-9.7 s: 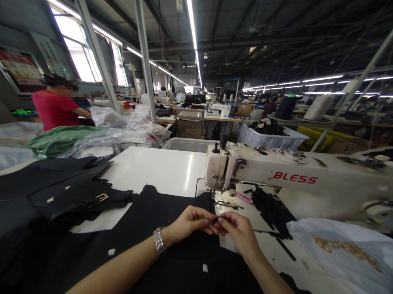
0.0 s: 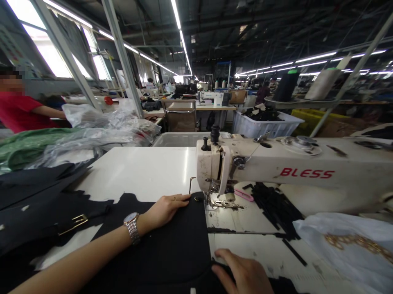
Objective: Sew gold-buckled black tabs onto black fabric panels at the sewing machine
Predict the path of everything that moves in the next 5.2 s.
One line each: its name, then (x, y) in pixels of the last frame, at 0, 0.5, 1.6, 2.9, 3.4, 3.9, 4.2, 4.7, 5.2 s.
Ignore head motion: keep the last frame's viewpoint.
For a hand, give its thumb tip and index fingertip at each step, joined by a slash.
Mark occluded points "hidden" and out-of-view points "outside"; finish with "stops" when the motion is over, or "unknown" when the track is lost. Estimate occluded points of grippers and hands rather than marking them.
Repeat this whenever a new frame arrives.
black fabric panel: (163, 252) (121, 281) (158, 143) hidden hidden hidden hidden hidden hidden
black fabric panel: (25, 211) (25, 211) (25, 211) (25, 211) hidden outside outside outside outside
black tab with gold buckle: (198, 198) (175, 188) hidden hidden hidden hidden hidden hidden hidden
left hand: (180, 205)/(190, 205) (136, 212)/(150, 204) (28, 231)/(24, 212) outside outside unknown
right hand: (218, 267)/(214, 257) (173, 250)/(181, 210) (180, 115)/(186, 114) (192, 237)/(188, 225) unknown

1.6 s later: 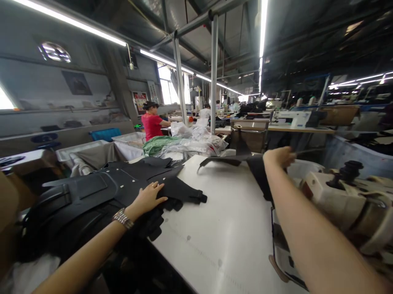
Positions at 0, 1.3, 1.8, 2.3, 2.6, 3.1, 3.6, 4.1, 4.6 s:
black fabric panel: (114, 184) (114, 184) (108, 191) (140, 258) (168, 266) (224, 292) outside (265, 285) (265, 285)
left hand: (165, 197)/(163, 184) (134, 212)/(148, 198) (153, 195)/(148, 199) outside outside (284, 286)/(290, 255) outside/(314, 285) outside outside
right hand: (277, 141)/(283, 140) (289, 281)/(282, 263) unknown

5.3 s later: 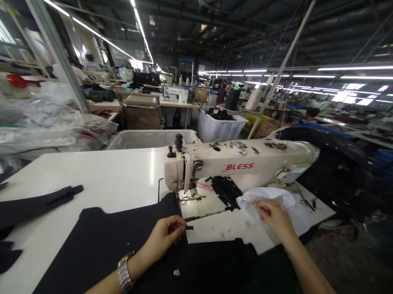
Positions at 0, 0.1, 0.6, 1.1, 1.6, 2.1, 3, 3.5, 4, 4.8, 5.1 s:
small gold buckle: hidden (255, 204) (251, 202) (250, 200) (188, 224) (184, 224) stops
left hand: (188, 228)/(186, 229) (189, 229)/(186, 230) (189, 229)/(186, 230) (189, 230)/(186, 231) (184, 223)/(182, 226) (183, 222)/(176, 223) (183, 235)/(183, 227) (180, 227)/(172, 227) (179, 228)/(177, 221) (182, 229)/(179, 220) (183, 232)/(186, 226)
right hand: (254, 209)/(252, 210) (257, 205)/(257, 207) (252, 201)/(253, 203) (252, 202)/(252, 204) (190, 219)/(189, 224) (184, 222)/(184, 224) (182, 227)/(186, 230) (183, 226)/(183, 227) (184, 225)/(183, 229) (184, 225)/(184, 229) (188, 222)/(190, 230)

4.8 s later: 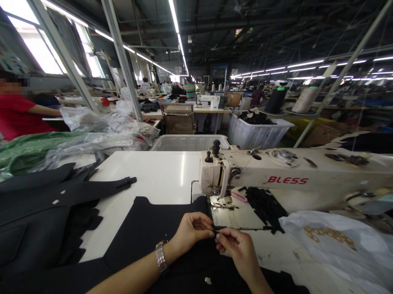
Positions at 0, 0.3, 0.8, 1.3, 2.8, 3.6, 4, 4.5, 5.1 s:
black fabric panel: (167, 263) (167, 263) (167, 263) (168, 258) (172, 253) (175, 249) (175, 247) (177, 243) (160, 260)
black fabric tab: (216, 231) (217, 234) (211, 222) (207, 207) hidden hidden hidden hidden hidden
left hand: (216, 237)/(212, 226) (216, 240)/(219, 234) (211, 224)/(212, 226) (207, 214)/(203, 216) (206, 204)/(206, 203) (205, 203)/(208, 203) (205, 202)/(208, 202) (205, 202)/(208, 203) (193, 208)/(197, 207)
right hand: (218, 234)/(216, 237) (221, 231)/(223, 241) (222, 255)/(219, 238) (219, 270)/(215, 247) (220, 267)/(216, 247) (218, 269)/(215, 247) (216, 266)/(215, 246) unknown

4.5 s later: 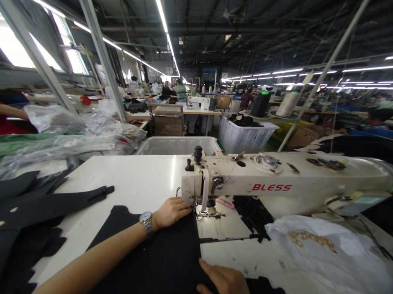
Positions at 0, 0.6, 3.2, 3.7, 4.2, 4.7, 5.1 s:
black fabric panel: (150, 270) (130, 289) hidden hidden hidden hidden hidden
black fabric panel: (25, 216) (25, 216) hidden outside outside outside outside
left hand: (188, 213)/(193, 212) (175, 220)/(180, 218) outside unknown

